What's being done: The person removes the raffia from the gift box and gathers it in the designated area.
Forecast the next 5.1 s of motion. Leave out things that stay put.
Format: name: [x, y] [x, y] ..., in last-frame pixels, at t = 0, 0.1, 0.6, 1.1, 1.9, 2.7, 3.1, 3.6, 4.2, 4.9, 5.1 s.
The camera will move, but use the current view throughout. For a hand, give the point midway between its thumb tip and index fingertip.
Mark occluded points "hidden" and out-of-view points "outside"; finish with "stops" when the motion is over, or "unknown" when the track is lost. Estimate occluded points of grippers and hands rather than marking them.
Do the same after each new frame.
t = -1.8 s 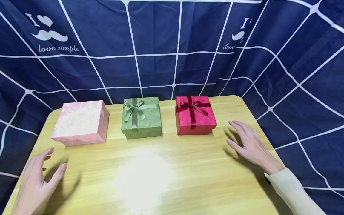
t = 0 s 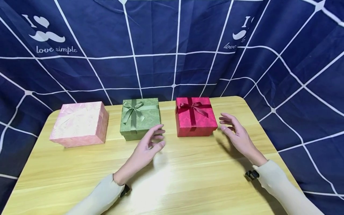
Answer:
red gift box lid with bow: [196, 113] [196, 113] [196, 113] [196, 113] [196, 113] [196, 112] [197, 110] [199, 108] [202, 108] [207, 111] [209, 112]
left hand: [169, 134] [173, 133] [185, 122] [186, 111] [185, 108] [186, 106] [186, 105] [187, 103] [188, 109] [188, 114] [189, 114]
right hand: [228, 120] [226, 119] [223, 115] [220, 111] [217, 109] [217, 109] [218, 107] [223, 104] [228, 102] [229, 112] [229, 114]

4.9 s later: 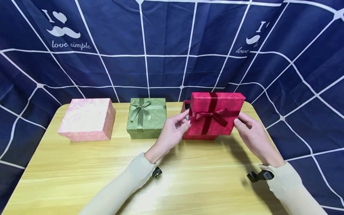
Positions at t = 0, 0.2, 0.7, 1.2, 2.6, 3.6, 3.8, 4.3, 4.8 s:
red gift box lid with bow: [215, 114] [217, 115] [211, 131] [207, 134] [208, 149] [206, 156] stops
left hand: [196, 116] [196, 116] [193, 118] [192, 124] [195, 144] [194, 154] [194, 155] stops
right hand: [237, 116] [238, 118] [238, 125] [236, 131] [232, 143] [227, 151] stops

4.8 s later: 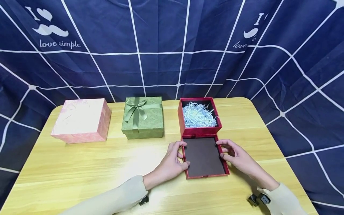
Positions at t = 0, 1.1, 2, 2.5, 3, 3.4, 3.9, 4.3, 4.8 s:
bunch of light blue raffia: [199, 116] [199, 116] [199, 116] [194, 115] [192, 116] [191, 115] [192, 114] [194, 114] [195, 112]
left hand: [193, 156] [190, 130] [195, 115] stops
right hand: [224, 149] [233, 120] [210, 109] [201, 111] [196, 114] [193, 114] [191, 117] [192, 114] [194, 112]

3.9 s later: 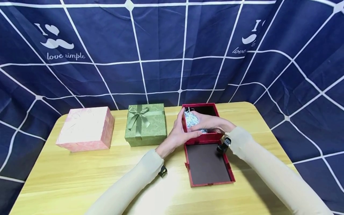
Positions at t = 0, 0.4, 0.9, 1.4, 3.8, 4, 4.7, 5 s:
bunch of light blue raffia: [193, 120] [194, 119] [196, 118] [199, 115] [245, 105] [242, 108] [237, 111] [238, 112]
right hand: [193, 122] [194, 120] [196, 117] [201, 110] [251, 98] [248, 100] [240, 105] [242, 103]

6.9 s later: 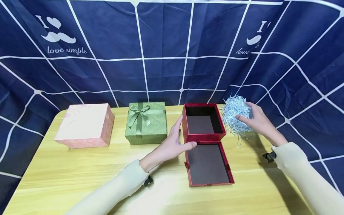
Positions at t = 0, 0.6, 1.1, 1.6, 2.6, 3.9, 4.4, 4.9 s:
left hand: [194, 128] [184, 143] [160, 153] [130, 143] [126, 125] [132, 113] stops
right hand: [248, 109] [248, 111] [239, 118] [223, 123] [180, 120] [168, 113] stops

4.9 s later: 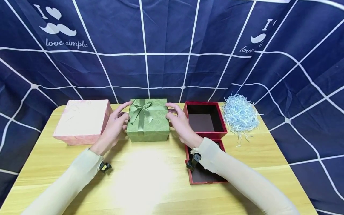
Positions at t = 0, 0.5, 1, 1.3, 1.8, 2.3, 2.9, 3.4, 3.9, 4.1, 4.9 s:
green gift box lid with bow: [148, 115] [148, 112] [147, 106] [147, 105] [146, 105] [145, 109] [146, 127] [147, 141] [147, 153] [147, 157] [149, 161]
left hand: [134, 109] [133, 106] [128, 104] [130, 109] [127, 111] [123, 114] [122, 121] [129, 135] [130, 149] [130, 151] [134, 156]
right hand: [170, 110] [171, 106] [173, 100] [174, 102] [177, 104] [176, 114] [176, 118] [174, 137] [172, 146] [173, 149] [172, 154]

